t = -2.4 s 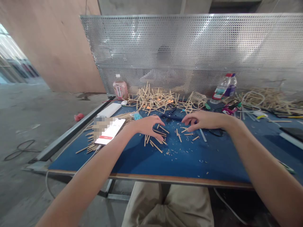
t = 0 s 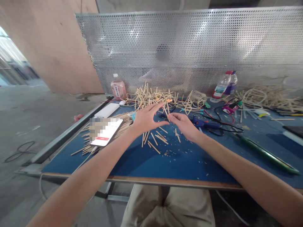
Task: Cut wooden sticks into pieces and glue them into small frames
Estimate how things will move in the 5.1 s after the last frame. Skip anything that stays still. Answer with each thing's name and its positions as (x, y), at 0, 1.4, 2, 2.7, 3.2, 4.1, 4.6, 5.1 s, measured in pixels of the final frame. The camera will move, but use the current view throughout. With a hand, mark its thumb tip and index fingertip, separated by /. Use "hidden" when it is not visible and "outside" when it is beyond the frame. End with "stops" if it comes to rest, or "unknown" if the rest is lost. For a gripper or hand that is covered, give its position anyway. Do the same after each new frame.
bundle of short wooden sticks: (167, 113) (169, 118) (160, 109) (167, 113) (170, 115) (154, 105) (152, 106) (154, 108)
left hand: (168, 122)/(165, 102) (168, 127)/(173, 106) (159, 117)/(161, 97) (166, 122)/(168, 100) (168, 125)/(171, 102) (156, 112)/(152, 96) (155, 112)/(152, 97) (157, 114)/(155, 98)
right hand: (168, 115)/(168, 121) (167, 118)/(166, 120) (165, 129)/(167, 131) (168, 117)/(166, 115) (168, 117)/(167, 118) (166, 127)/(170, 128) (160, 139)/(163, 138) (162, 138)/(166, 137)

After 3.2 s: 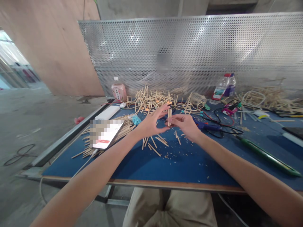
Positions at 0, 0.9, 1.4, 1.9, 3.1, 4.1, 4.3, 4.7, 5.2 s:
bundle of short wooden sticks: (169, 117) (154, 108) (153, 108) (155, 110) (158, 114) (160, 116) (160, 116) (161, 118) (162, 117)
left hand: (168, 128)/(171, 104) (156, 114)/(152, 99) (156, 115)/(152, 100) (157, 117)/(155, 101) (159, 122)/(159, 106) (161, 124)/(161, 108) (160, 123)/(161, 108) (161, 125)/(163, 110) (162, 126)/(164, 107)
right hand: (168, 120)/(167, 121) (167, 129)/(171, 130) (160, 142)/(164, 140) (162, 140)/(167, 139) (165, 125)/(167, 125) (159, 116)/(159, 119) (159, 119)/(159, 121) (160, 116)/(158, 118) (159, 117)/(159, 118)

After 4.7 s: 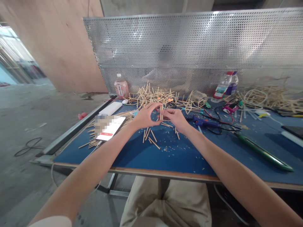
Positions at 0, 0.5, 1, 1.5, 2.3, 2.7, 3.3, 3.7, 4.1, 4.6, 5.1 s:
bundle of short wooden sticks: (161, 113) (163, 112) (162, 112) (148, 99) (155, 106) (161, 111) (161, 111) (162, 112) (162, 112) (160, 110) (156, 106)
left hand: (161, 120)/(164, 106) (162, 121)/(164, 103) (162, 120)/(166, 101) (154, 105)/(143, 89) (159, 113)/(156, 95) (163, 119)/(164, 100) (163, 120)/(163, 99) (164, 120)/(164, 99) (164, 120)/(164, 99) (162, 118)/(161, 97) (158, 113)/(157, 96)
right hand: (160, 111)/(159, 113) (160, 112)/(159, 113) (159, 111)/(159, 114) (153, 139)/(156, 136) (166, 112)/(167, 117) (164, 111)/(164, 115) (164, 111)/(165, 116) (162, 111)/(167, 117) (162, 111)/(168, 118) (165, 109)/(165, 114) (158, 130)/(163, 129)

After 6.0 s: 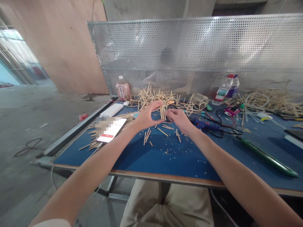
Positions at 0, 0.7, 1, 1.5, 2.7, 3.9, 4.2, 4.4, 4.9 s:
bundle of short wooden sticks: (162, 112) (163, 113) (163, 114) (166, 115) (155, 105) (154, 107) (161, 114) (163, 116) (165, 118)
left hand: (164, 120)/(164, 102) (164, 121)/(164, 102) (165, 122)/(165, 102) (167, 126)/(167, 101) (160, 112)/(155, 97) (159, 114)/(155, 100) (162, 122)/(164, 106) (164, 124)/(166, 108) (166, 126)/(168, 110)
right hand: (165, 112)/(167, 118) (164, 113)/(169, 119) (165, 112)/(168, 117) (163, 112)/(162, 116) (160, 118)/(158, 122) (171, 110)/(170, 111) (165, 116)/(167, 120) (165, 118)/(165, 119) (166, 119)/(165, 121)

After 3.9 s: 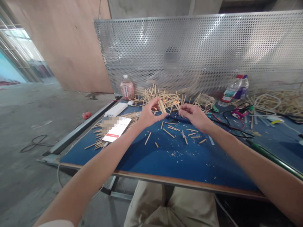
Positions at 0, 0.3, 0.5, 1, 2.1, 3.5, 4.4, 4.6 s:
bundle of short wooden sticks: (162, 107) (168, 114) (171, 117) (173, 119) (176, 119) (175, 120) (174, 123) (174, 123)
left hand: (167, 114)/(163, 100) (170, 122)/(172, 106) (172, 125)/(175, 108) (174, 127)/(177, 110) (177, 128)/(180, 111) (177, 129)/(177, 111) (175, 131)/(177, 114) (176, 132)/(178, 114)
right hand: (179, 111)/(178, 111) (174, 116)/(175, 121) (173, 118)/(173, 119) (175, 120)/(173, 122) (176, 119)/(175, 120) (174, 121)/(173, 122) (173, 119)/(177, 129) (173, 120)/(174, 128)

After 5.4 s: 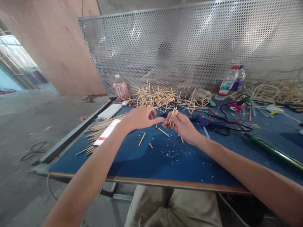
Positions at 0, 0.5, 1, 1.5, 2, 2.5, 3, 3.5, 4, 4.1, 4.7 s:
bundle of short wooden sticks: (172, 117) (172, 118) (168, 123) (171, 120) (171, 120) (170, 123) (163, 124) (150, 128) (152, 131) (149, 132) hidden
left hand: (162, 122)/(157, 117) (155, 130)/(150, 134) (167, 118)/(165, 120) (171, 130)/(171, 108) (170, 132)/(171, 105) (172, 134)/(173, 112) (166, 134)/(165, 123) (152, 138)/(152, 128) (158, 133)/(153, 125) (154, 131)/(152, 126) (163, 136)/(161, 133)
right hand: (170, 114)/(168, 117) (168, 115)/(168, 119) (164, 121)/(162, 123) (166, 119)/(164, 120) (166, 117)/(163, 119) (165, 117)/(159, 121) (161, 124)/(159, 128) (164, 134)/(167, 133) (166, 134)/(169, 138) (167, 135)/(169, 138) (171, 125)/(169, 126)

